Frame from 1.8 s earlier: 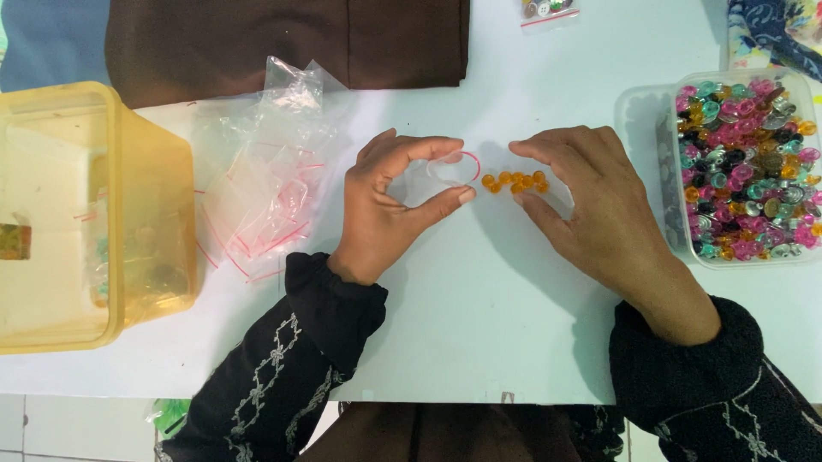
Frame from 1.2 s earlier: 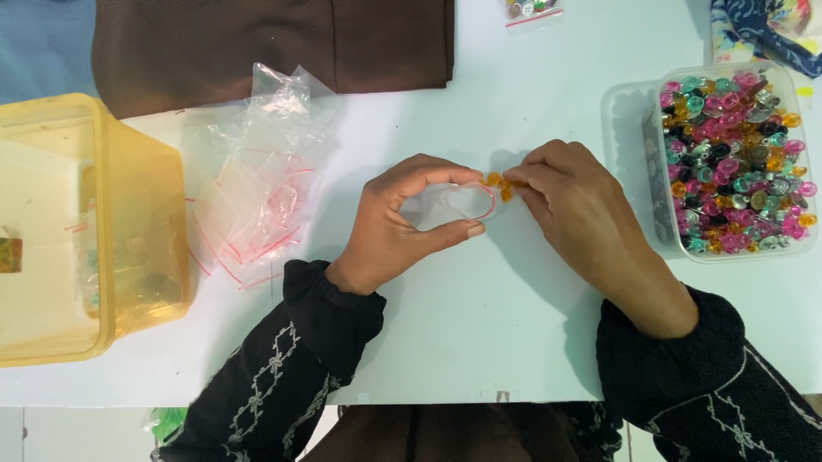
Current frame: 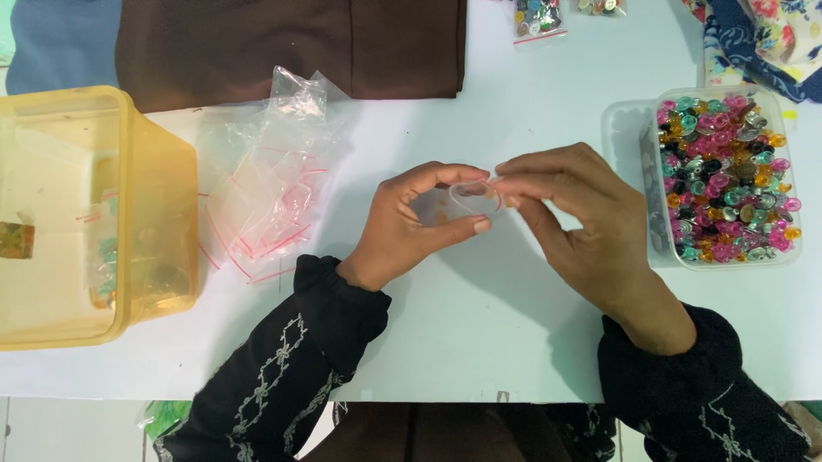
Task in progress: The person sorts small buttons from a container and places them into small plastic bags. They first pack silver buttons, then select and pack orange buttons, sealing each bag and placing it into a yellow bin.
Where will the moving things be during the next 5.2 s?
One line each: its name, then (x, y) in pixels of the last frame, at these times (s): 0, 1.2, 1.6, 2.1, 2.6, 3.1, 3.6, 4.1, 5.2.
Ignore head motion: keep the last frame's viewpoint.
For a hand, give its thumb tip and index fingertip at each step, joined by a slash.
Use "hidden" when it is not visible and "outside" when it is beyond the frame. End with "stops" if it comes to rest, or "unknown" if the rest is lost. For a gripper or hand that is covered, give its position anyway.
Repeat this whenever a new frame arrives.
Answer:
small clear zip bag with red seal: (462, 201) (459, 205) (456, 204) (439, 171) (455, 204) (464, 207) (500, 177) (480, 161) (484, 192)
bunch of orange buttons: (495, 196) hidden (469, 204) (456, 206) (445, 208) (462, 234) (497, 214) (480, 198) (481, 219)
left hand: (488, 223)/(485, 180) (488, 225)/(486, 181) (488, 224)/(482, 184) (468, 190)/(456, 143) (493, 228)/(484, 178) (473, 205)/(492, 174) (493, 225)/(493, 188) (482, 212)/(479, 172) (490, 206)/(482, 181)
right hand: (511, 187)/(496, 180) (492, 196)/(487, 199) (488, 205)/(475, 194) (492, 213)/(476, 208) (492, 201)/(489, 195) (480, 220)/(467, 186) (498, 193)/(506, 189) (485, 208)/(494, 180) (496, 192)/(495, 191)

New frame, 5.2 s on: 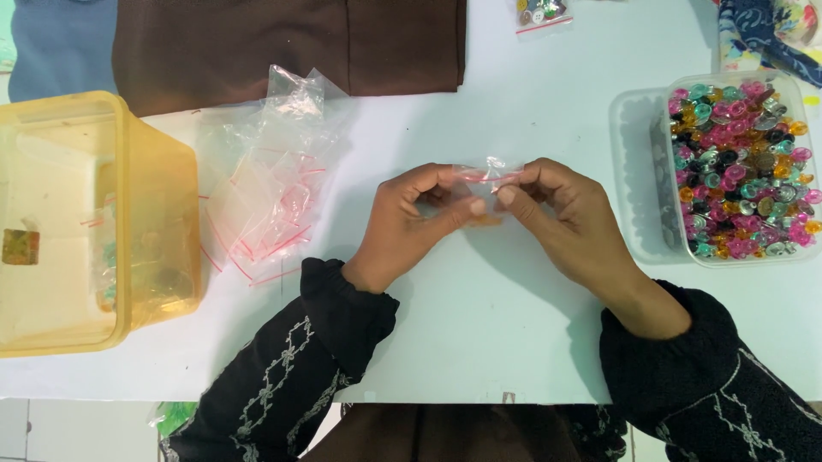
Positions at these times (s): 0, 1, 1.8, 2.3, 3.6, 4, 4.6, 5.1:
small clear zip bag with red seal: (487, 191) (486, 206) (488, 213) (486, 207) (491, 177) (500, 180) (472, 235) (471, 227)
bunch of orange buttons: (484, 219) (481, 222) (486, 227) (484, 228) (519, 172) (533, 169) (486, 209) (482, 213)
left hand: (493, 206)/(485, 181) (479, 201)/(481, 197) (483, 208)/(480, 203) (476, 196)/(476, 190) (450, 167)/(458, 158) (470, 188)/(470, 170) (499, 221)/(496, 211) (490, 207)/(483, 212)
right hand: (499, 192)/(498, 191) (501, 198)/(500, 203) (493, 207)/(495, 206) (498, 205)/(498, 202) (524, 173)/(528, 160) (541, 158)/(543, 139) (497, 202)/(489, 183) (501, 197)/(497, 176)

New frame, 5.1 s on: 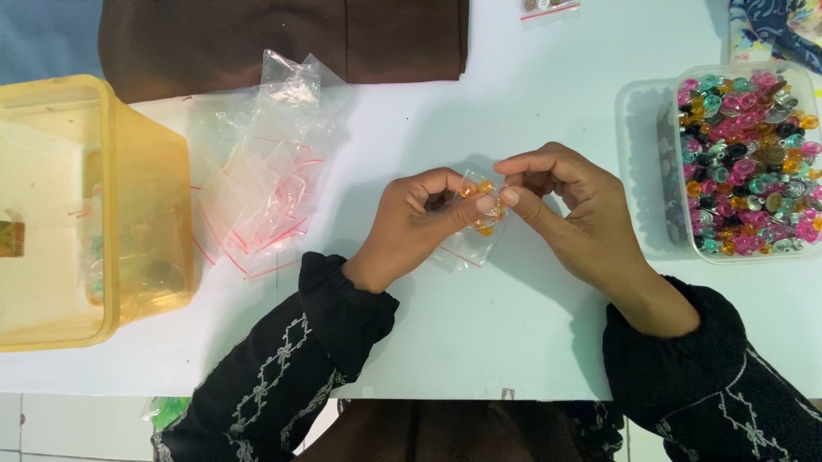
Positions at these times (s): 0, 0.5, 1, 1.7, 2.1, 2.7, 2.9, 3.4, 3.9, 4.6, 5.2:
small clear zip bag with red seal: (473, 221) (487, 205) (492, 170) (500, 194) (496, 196) (497, 202) (497, 204) (494, 188) (509, 150) (513, 161) (506, 152)
bunch of orange buttons: (484, 207) (499, 196) (506, 177) (501, 216) (495, 216) (492, 220) (491, 222) (489, 213) (493, 187) (497, 196) (484, 181)
left hand: (493, 201)/(485, 206) (493, 231)/(496, 178) (449, 154)/(451, 143) (486, 198)/(481, 195) (478, 189)/(477, 183) (487, 197)/(484, 191) (490, 201)/(488, 195) (465, 171)/(467, 172) (490, 209)/(486, 162) (490, 217)/(487, 167) (486, 200)/(481, 164)
right hand: (505, 190)/(500, 168) (517, 180)/(512, 150) (518, 179)/(514, 155) (511, 179)/(507, 172) (517, 177)/(513, 176) (502, 196)/(505, 187) (503, 196)/(507, 191) (500, 196)/(500, 188) (504, 189)/(507, 170) (492, 216)/(497, 179) (501, 189)/(503, 164)

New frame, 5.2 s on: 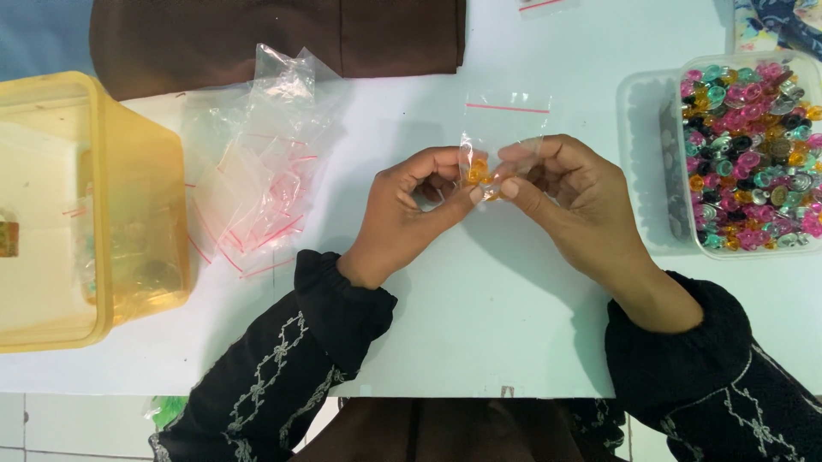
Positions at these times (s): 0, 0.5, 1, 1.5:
small clear zip bag with red seal: (503, 146) (499, 149) (498, 152) (453, 197)
bunch of orange buttons: (482, 176) (485, 184) (482, 185) (446, 231)
left hand: (484, 196)/(479, 159) (477, 183)/(477, 164) (475, 184)/(473, 164) (430, 223)/(438, 210)
right hand: (499, 184)/(501, 159) (506, 174)/(495, 164) (500, 169)/(494, 161) (458, 201)/(456, 194)

